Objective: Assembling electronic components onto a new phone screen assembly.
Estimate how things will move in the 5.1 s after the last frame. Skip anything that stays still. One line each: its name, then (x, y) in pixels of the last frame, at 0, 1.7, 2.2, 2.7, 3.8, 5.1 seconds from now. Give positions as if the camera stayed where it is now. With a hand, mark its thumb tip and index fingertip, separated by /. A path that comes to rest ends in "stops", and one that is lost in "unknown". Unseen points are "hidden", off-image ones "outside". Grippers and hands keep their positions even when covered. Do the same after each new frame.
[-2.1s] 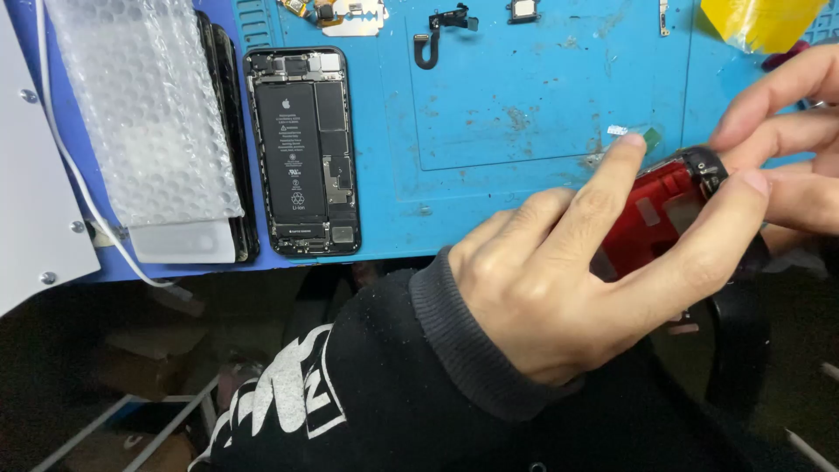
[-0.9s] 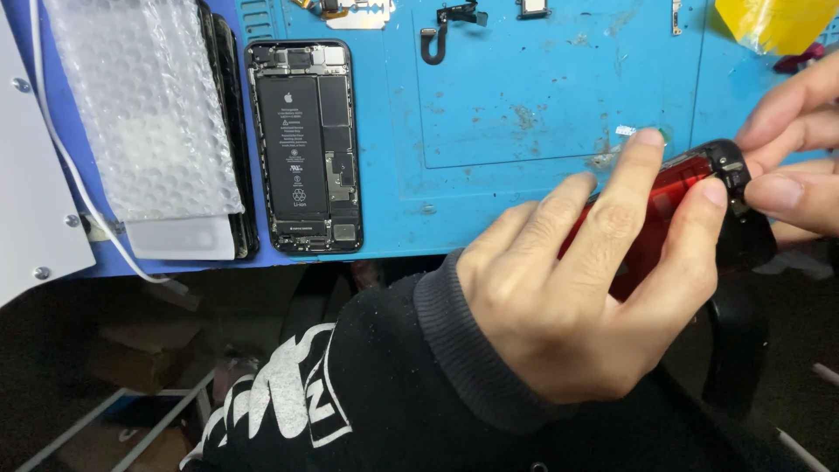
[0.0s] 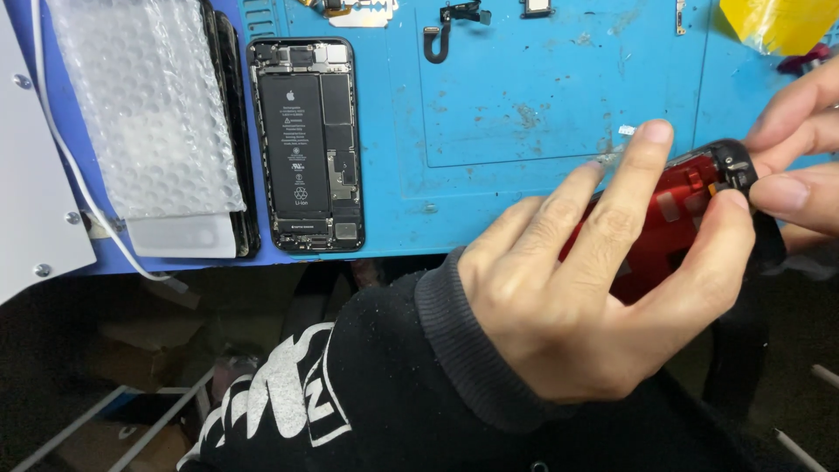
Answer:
phone screen assembly with red backing: (649, 243) (650, 245) (636, 250) (667, 273) (652, 279) (643, 266)
left hand: (651, 243)/(713, 211) (510, 142)/(516, 124) unknown
right hand: (752, 178)/(764, 139) (510, 221)/(515, 223) (636, 277)/(633, 247) (746, 234)/(745, 206) (767, 198)/(769, 166) (784, 186)/(760, 154)

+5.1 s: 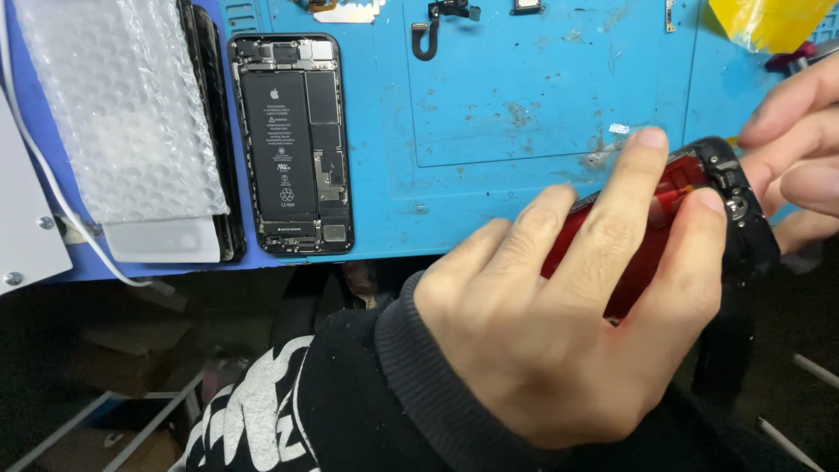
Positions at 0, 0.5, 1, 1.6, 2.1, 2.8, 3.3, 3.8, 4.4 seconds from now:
left hand: (634, 263)/(678, 212) (625, 249)/(667, 205) (638, 240)/(668, 202) (633, 250)/(672, 207) (636, 257)/(673, 207) (639, 252)/(659, 210) (634, 258)/(669, 213) (655, 260)/(681, 218) (629, 261)/(673, 206)
right hand: (777, 171)/(753, 138) (768, 162)/(754, 122) (743, 164)/(740, 120) (729, 179)/(737, 123) (729, 179)/(732, 127) (719, 185)/(732, 128) unknown

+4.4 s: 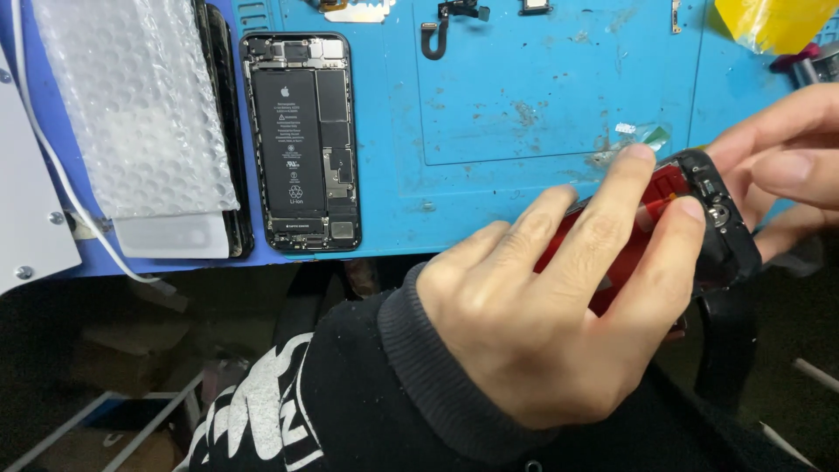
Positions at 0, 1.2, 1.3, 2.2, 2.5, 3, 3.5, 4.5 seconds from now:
phone screen assembly with red backing: (619, 252) (585, 241) (567, 238) (558, 249) (559, 251) (557, 248) (554, 245) (561, 248)
left hand: (626, 260)/(670, 206) (639, 304)/(670, 207) (598, 322)/(660, 215) (568, 239)/(600, 226) (574, 245)/(603, 231) (569, 250)/(606, 231) (576, 241)/(607, 228) (576, 247)/(607, 230)
right hand: (770, 156)/(719, 163) (727, 183)/(687, 166) (734, 168)/(679, 170) (716, 202)/(689, 190) (709, 207)/(692, 194) (717, 206)/(681, 193) (715, 194)/(686, 185) (713, 198)/(684, 195)

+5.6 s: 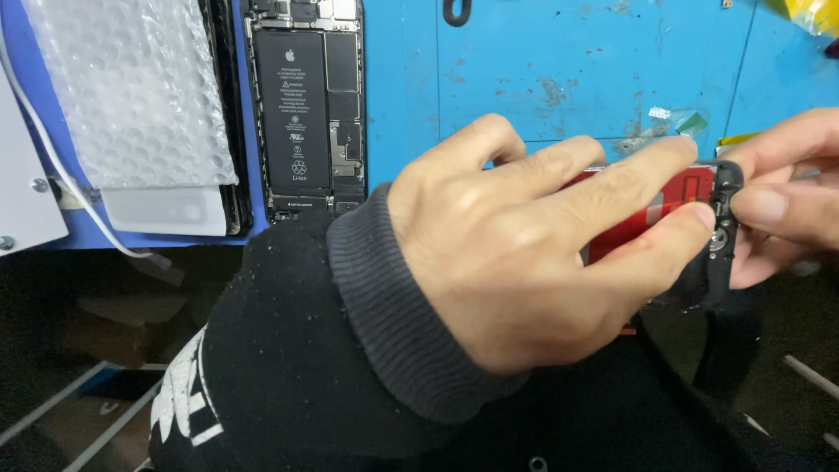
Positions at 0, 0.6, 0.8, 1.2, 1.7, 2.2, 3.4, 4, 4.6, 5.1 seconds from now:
left hand: (627, 243)/(665, 217) (632, 231)/(661, 216) (630, 250)/(659, 224) (642, 245)/(655, 238) (631, 243)/(675, 217) (622, 245)/(670, 212) (613, 209)/(657, 179) (612, 215)/(648, 189) (624, 231)/(656, 194) (621, 228)/(651, 189)
right hand: (753, 192)/(724, 177) (737, 215)/(736, 183) (739, 221)/(745, 201) (736, 221)/(735, 202) (764, 191)/(731, 186) (763, 210)/(710, 179) (725, 242)/(718, 161) (721, 240)/(711, 169) (731, 191)/(709, 165) (729, 196)/(712, 167)

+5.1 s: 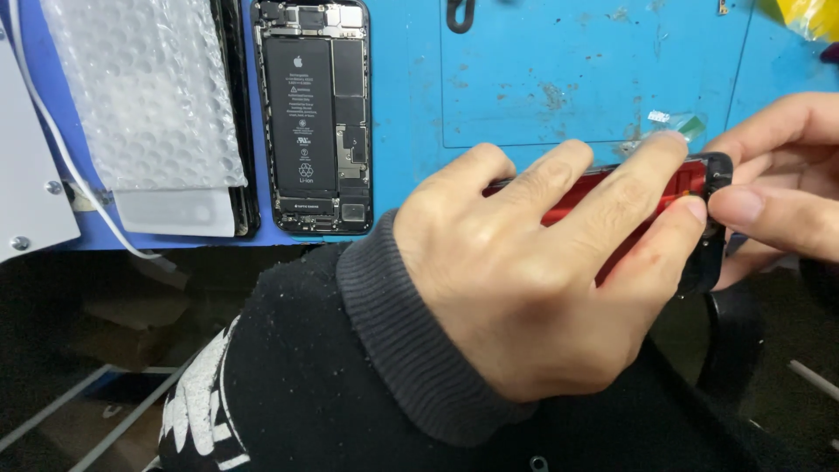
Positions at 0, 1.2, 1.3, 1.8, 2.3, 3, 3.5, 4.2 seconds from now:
phone screen assembly with red backing: (582, 236) (574, 250) (575, 250) (567, 244) (570, 242) (570, 251) (559, 252) (559, 253)
left hand: (620, 235)/(649, 197) (650, 262)/(670, 229) (650, 266)/(672, 229) (630, 262)/(669, 226) (675, 267)/(679, 223) (627, 261)/(673, 211) (627, 275)/(659, 215) (639, 283)/(660, 223)
right hand: (727, 200)/(710, 171) (731, 204)/(709, 194) (729, 201)/(710, 192) (724, 202)/(698, 186) (737, 171)/(702, 184) (741, 179)/(708, 188) (728, 189)/(699, 195) (730, 193)/(701, 190)

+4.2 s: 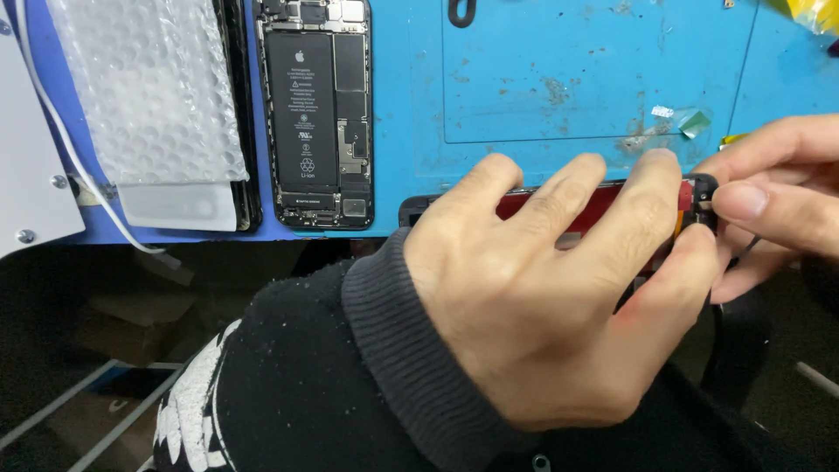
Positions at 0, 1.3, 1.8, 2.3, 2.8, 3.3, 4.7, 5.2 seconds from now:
left hand: (640, 283)/(662, 221) (648, 290)/(634, 211) (626, 279)/(638, 210) (627, 280)/(631, 215) (640, 279)/(626, 213) (621, 280)/(619, 214) (630, 275)/(620, 209) (659, 254)/(676, 216)
right hand: (732, 191)/(703, 188) (722, 213)/(696, 184) (719, 202)/(692, 182) (732, 187)/(692, 180) (723, 195)/(691, 186) (714, 197)/(688, 181) (718, 197)/(695, 176) (773, 169)/(712, 174)

